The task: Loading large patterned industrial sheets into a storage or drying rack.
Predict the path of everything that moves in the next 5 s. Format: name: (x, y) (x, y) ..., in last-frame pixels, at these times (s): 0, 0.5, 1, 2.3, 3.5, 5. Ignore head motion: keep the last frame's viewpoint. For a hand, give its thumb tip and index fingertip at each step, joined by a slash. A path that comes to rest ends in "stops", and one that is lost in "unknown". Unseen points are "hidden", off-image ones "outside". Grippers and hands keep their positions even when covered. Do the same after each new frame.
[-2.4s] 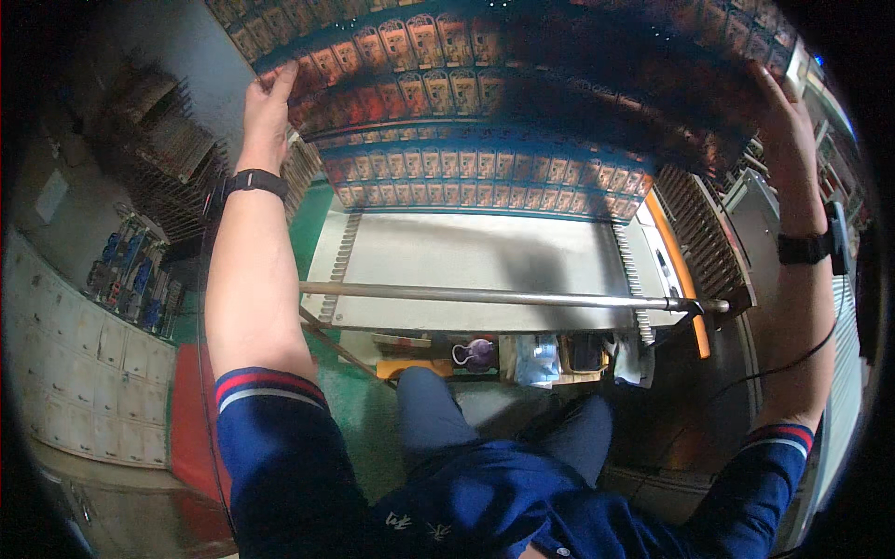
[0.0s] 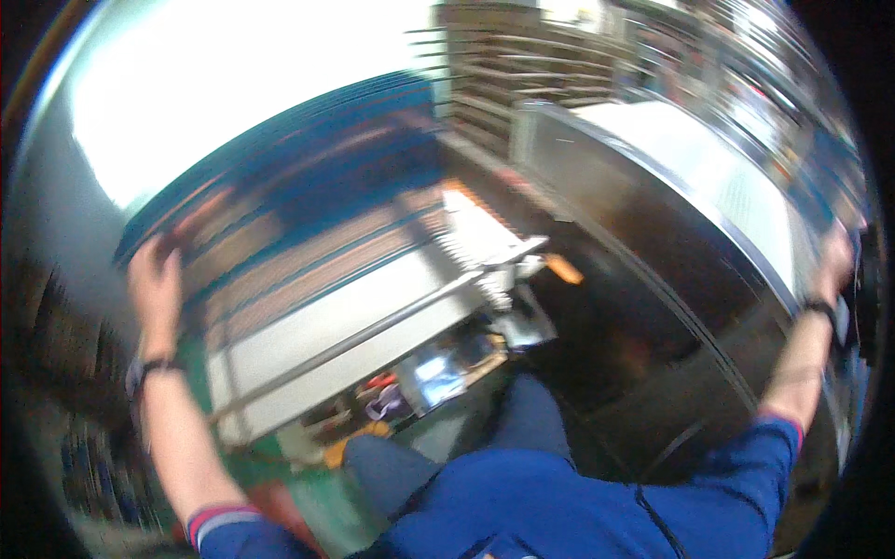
blue copper-patterned circuit panel: (825, 189) (670, 107) (287, 130) (282, 183) (265, 190) (305, 221)
left hand: (167, 255)/(154, 238) (134, 250)/(121, 241) (109, 260)/(110, 274) (124, 269)/(129, 288) (138, 270)/(125, 286) (186, 258)/(184, 247)

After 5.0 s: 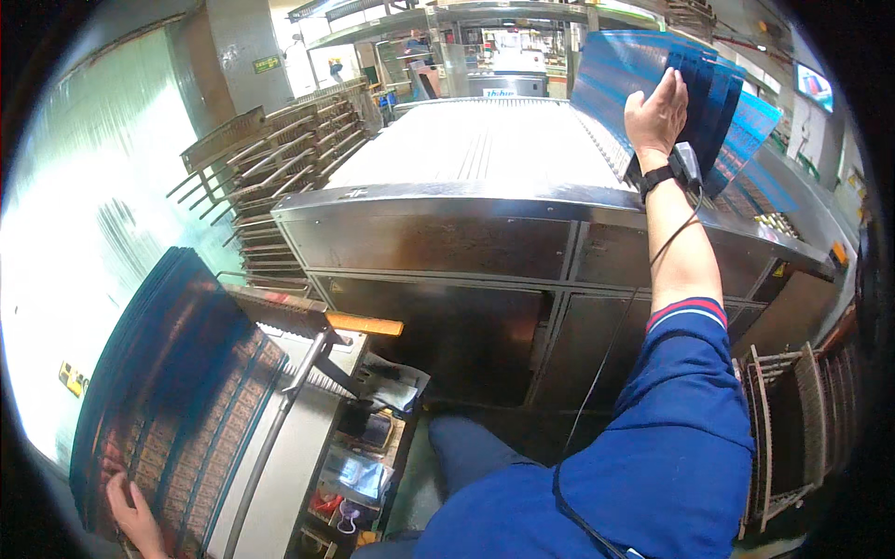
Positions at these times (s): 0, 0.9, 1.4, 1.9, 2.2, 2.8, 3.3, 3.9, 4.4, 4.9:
blue copper-patterned circuit panel: (636, 98) (624, 82) (424, 133) (134, 345) (118, 389) (133, 408) (142, 401) (172, 410) stops
left hand: (124, 489)/(117, 480) (155, 499)/(148, 493) (111, 498)/(101, 490) unknown
right hand: (641, 91)/(668, 69) (636, 98)/(643, 98) unknown

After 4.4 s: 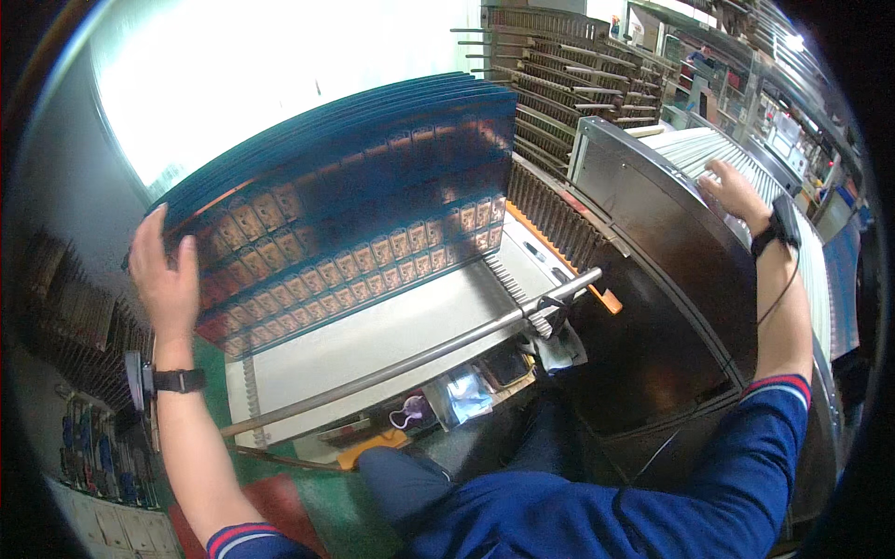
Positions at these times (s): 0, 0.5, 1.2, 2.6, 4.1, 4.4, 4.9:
left hand: (179, 241)/(158, 210) (234, 196)/(216, 186) (240, 191)/(219, 164) (252, 199)/(234, 168) (257, 203)/(236, 166) (255, 205)/(235, 167) (244, 204)/(228, 167)
right hand: (702, 178)/(705, 168) (702, 194)/(704, 192) (702, 188)/(704, 187) (702, 192)/(705, 194) (703, 190)/(706, 192) (703, 190)/(704, 191) (710, 186)/(712, 175)

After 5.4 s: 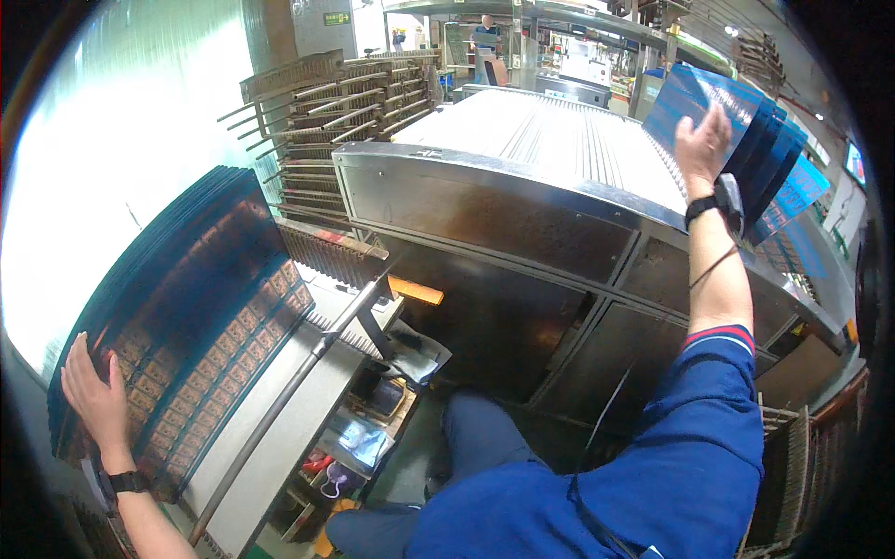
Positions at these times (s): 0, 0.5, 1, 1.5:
left hand: (99, 359)/(79, 334) (98, 363)/(78, 338) (95, 367)/(75, 340) (131, 378)/(121, 342)
right hand: (687, 117)/(711, 102) (733, 137)/(760, 132) (729, 144)/(752, 141) (710, 137)/(729, 127)

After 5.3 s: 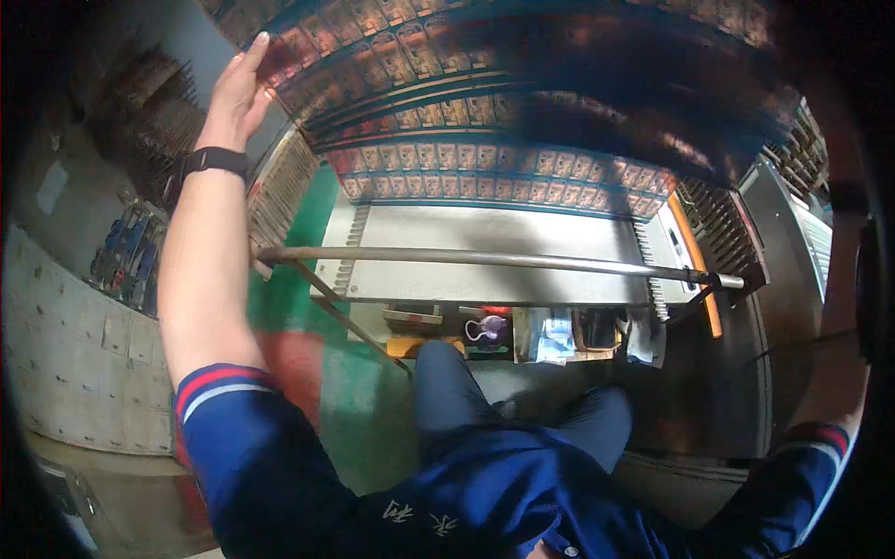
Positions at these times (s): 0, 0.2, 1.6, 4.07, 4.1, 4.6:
blue copper-patterned circuit panel: (517, 56) (509, 53) (492, 73) (518, 83) (517, 83) (489, 92)
left hand: (261, 35)/(277, 36) (262, 44)/(282, 45) (264, 52)/(262, 58) (276, 78)/(283, 73) (275, 79)/(283, 74) (258, 89)/(256, 87)

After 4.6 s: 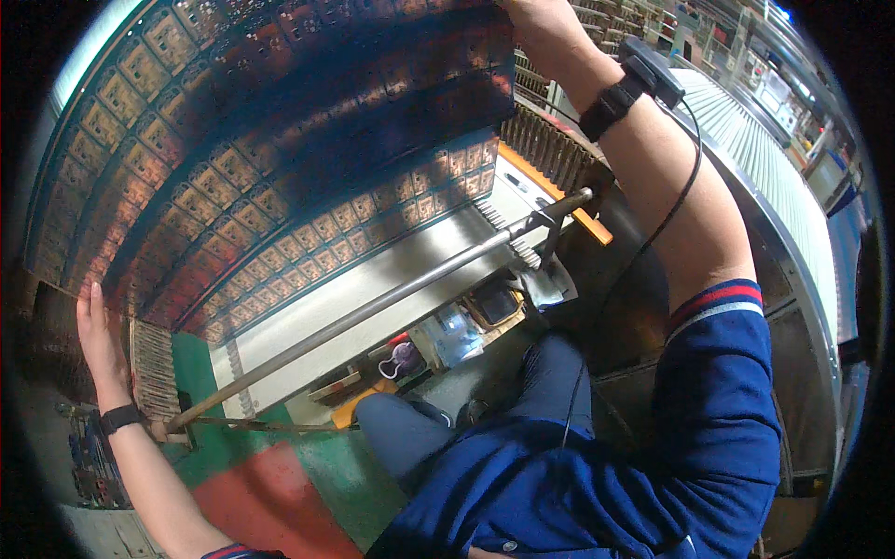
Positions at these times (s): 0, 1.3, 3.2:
blue copper-patterned circuit panel: (280, 154) (304, 176) (304, 176)

